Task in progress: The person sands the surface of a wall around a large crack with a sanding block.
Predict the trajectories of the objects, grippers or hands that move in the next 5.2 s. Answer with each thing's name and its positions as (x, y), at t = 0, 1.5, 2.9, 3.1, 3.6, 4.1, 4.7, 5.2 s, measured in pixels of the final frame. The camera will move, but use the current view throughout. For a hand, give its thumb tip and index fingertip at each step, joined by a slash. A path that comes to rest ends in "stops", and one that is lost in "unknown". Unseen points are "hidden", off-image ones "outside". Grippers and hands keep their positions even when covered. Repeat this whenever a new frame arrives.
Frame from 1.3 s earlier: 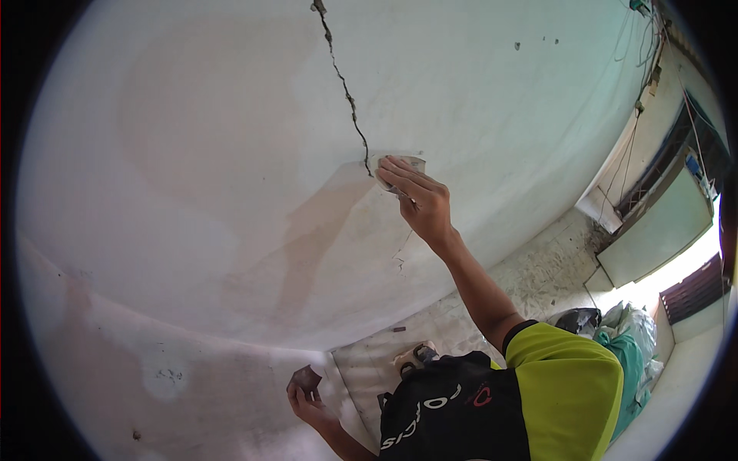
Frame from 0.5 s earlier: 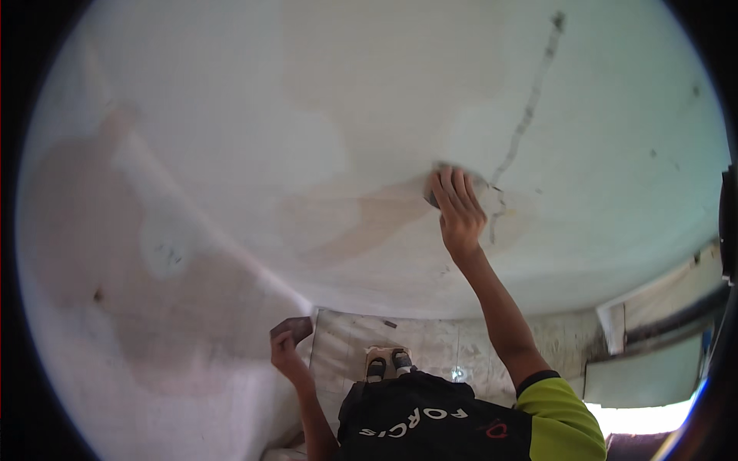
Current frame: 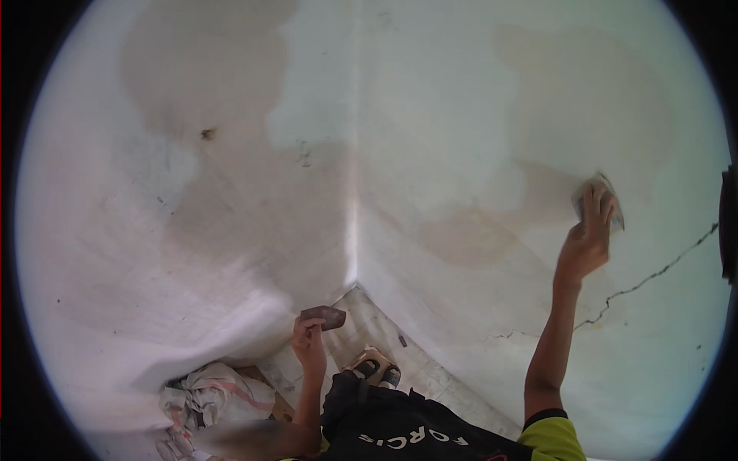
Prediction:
worn grey sandpaper sheet: (597, 202) (483, 259) (498, 419) (492, 396) (609, 92) (568, 266) (437, 346) (463, 351)
brown folded sandpaper block: (324, 318) (367, 321) (506, 403) (507, 400) (517, 379) (510, 381) (492, 369) (449, 329)
left hand: (320, 325)/(324, 324) (353, 322)/(359, 316) (501, 410)/(490, 412) (501, 391)/(492, 395) (618, 112)/(621, 94) (558, 269)/(578, 274) (444, 351)/(448, 332) (455, 345)/(458, 338)
right hand: (586, 220)/(587, 196) (488, 265)/(490, 251) (527, 413)/(519, 404) (510, 401)/(505, 391) (526, 382)/(522, 379) (520, 383)/(515, 380) (501, 376)/(499, 369) (483, 367)/(478, 362)

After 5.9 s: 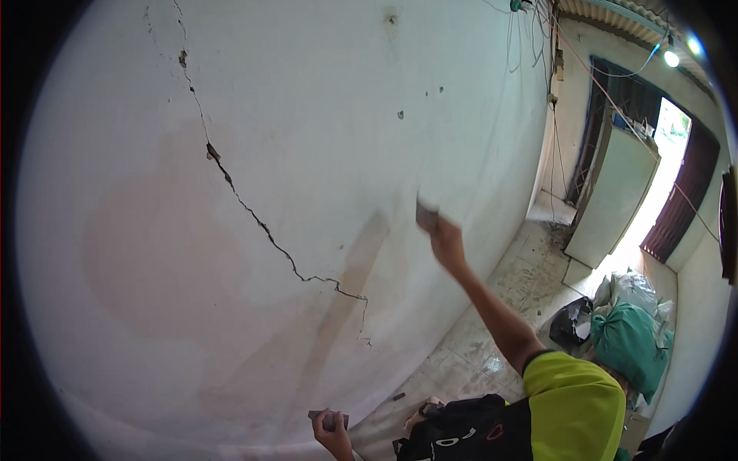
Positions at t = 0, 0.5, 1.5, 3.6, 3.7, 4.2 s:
worn grey sandpaper sheet: (427, 214) (380, 162) (360, 324) (258, 167) (231, 52) (287, 327)
brown folded sandpaper block: (329, 420) (324, 444) (342, 457) (333, 458) outside outside
left hand: (337, 414)/(332, 416) (334, 437)/(308, 435) (346, 452)/(335, 455) (330, 450)/(335, 460) (326, 454)/outside (330, 459)/outside
right hand: (428, 225)/(425, 223) (381, 169)/(379, 151) (379, 335)/(361, 330) (291, 180)/(265, 185) (254, 59)/(221, 56) (304, 330)/(282, 328)

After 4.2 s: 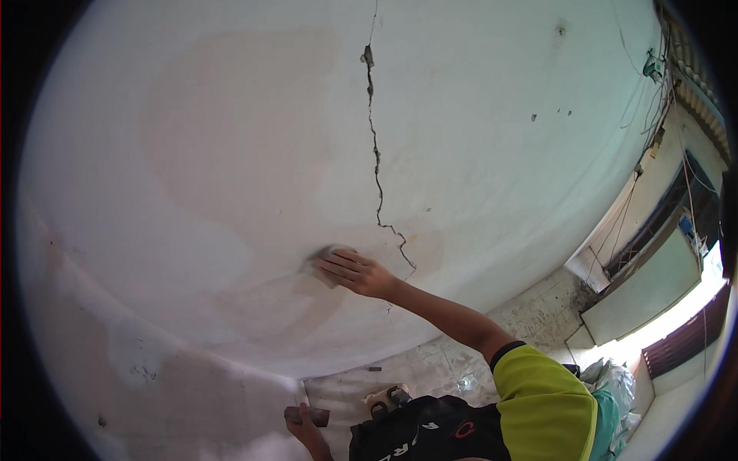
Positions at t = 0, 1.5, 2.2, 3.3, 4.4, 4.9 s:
worn grey sandpaper sheet: (331, 264) (465, 307) (510, 211) (571, 32) (452, 357) (452, 202)
brown folded sandpaper block: (307, 416) (300, 381) (340, 393) hidden (374, 380) (356, 394)
left hand: (300, 406)/(298, 410) (297, 368)/(296, 375) (337, 383)/(335, 384) (358, 372)/(361, 378) (387, 386)/(367, 368) (368, 394)/(360, 383)
right hand: (345, 274)/(326, 263) (470, 302)/(468, 295) (491, 220)/(500, 202) (559, 41)/(561, 25) (451, 350)/(452, 348) (446, 226)/(447, 203)

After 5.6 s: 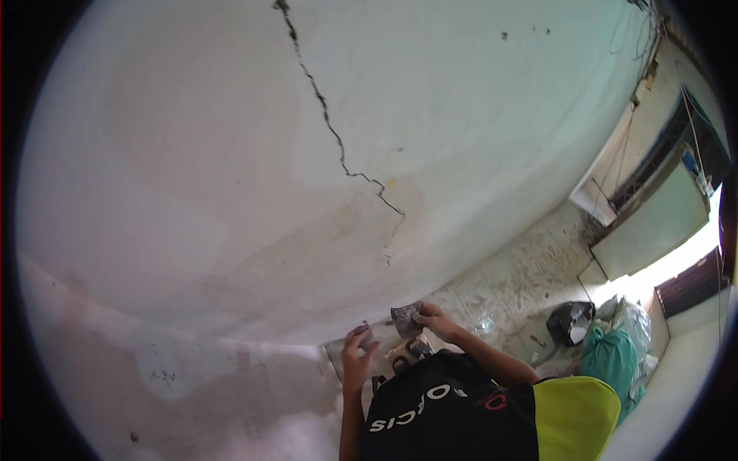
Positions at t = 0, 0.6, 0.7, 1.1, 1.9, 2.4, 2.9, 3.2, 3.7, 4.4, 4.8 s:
worn grey sandpaper sheet: (407, 319) (397, 328) (397, 326) (246, 79) (101, 52) (287, 223) (192, 185) (275, 317) (189, 178) (70, 201) (191, 128)
brown folded sandpaper block: (364, 337) (380, 332) (381, 326) (402, 309) (446, 274) (424, 282) (413, 304) (409, 306) (404, 304) stops
left hand: (375, 344)/(368, 332) (395, 334)/(386, 321) (396, 329)/(388, 313) (208, 106)/(223, 68) (112, 73)/(113, 58) (279, 228)/(279, 213) (193, 203)/(191, 184) (276, 308)/(270, 301) (180, 188)/(178, 175) (82, 222)/(73, 205) (168, 145)/(176, 119)
right hand: (413, 315)/(406, 312) (403, 324)/(395, 316) (407, 320)/(401, 314) (403, 316)/(406, 314) (450, 277)/(451, 278) (430, 285)/(432, 286) (418, 305)/(420, 305) (416, 306)/(418, 308) (409, 304)/(412, 307) (408, 309)/(409, 309) (404, 308)/(405, 307)

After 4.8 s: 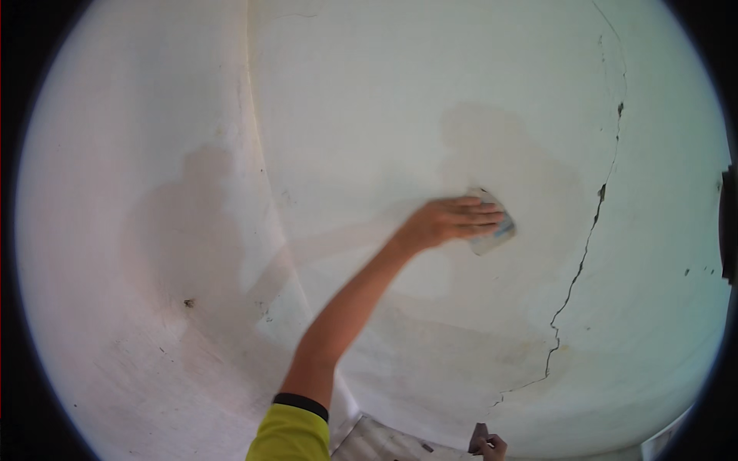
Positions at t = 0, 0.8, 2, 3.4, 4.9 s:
worn grey sandpaper sheet: (488, 221) (404, 409) (440, 443) (655, 309) (726, 233)
brown folded sandpaper block: (479, 438) (475, 423) (433, 437) (395, 419) hidden
left hand: (465, 217)/(481, 206) (404, 400)/(405, 397) (437, 458)/(437, 447) (404, 437)/(403, 429) (394, 433)/(392, 425)
right hand: (479, 439)/(479, 440) (474, 426)/(488, 416) (442, 457)/(449, 446) (648, 327)/(656, 310) unknown

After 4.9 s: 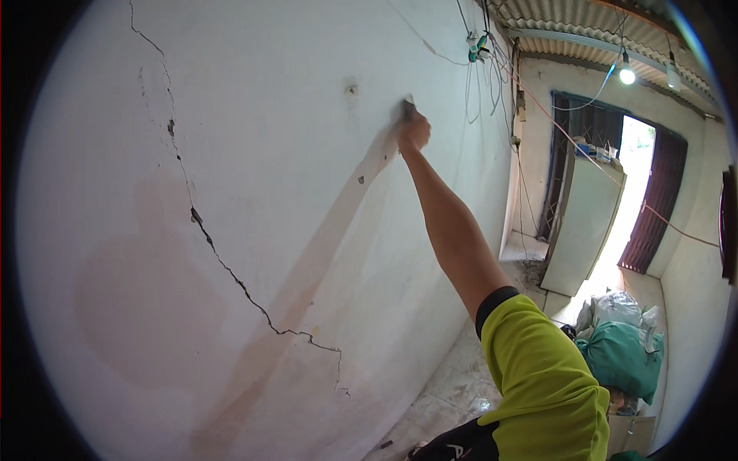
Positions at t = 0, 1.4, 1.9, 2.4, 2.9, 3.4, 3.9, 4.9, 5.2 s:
worn grey sandpaper sheet: (408, 109) (364, 49) (412, 252) (374, 423) outside outside outside (133, 398) (95, 362)
brown folded sandpaper block: hidden (199, 364) (215, 375) (327, 408) (321, 453) outside (313, 438) (355, 401) (367, 398)
left hand: outside (219, 383)/(207, 370) (225, 379)/(218, 378) (327, 419)/(331, 415) outside/(341, 458) outside outside (158, 413)/(152, 400) (115, 381)/(102, 367)
right hand: (407, 116)/(408, 106) (369, 42)/(353, 24) (423, 266)/(417, 260) (377, 418)/(373, 418) (344, 458)/(338, 458) outside (327, 432)/(321, 435) (368, 397)/(360, 395) (373, 399)/(368, 397)

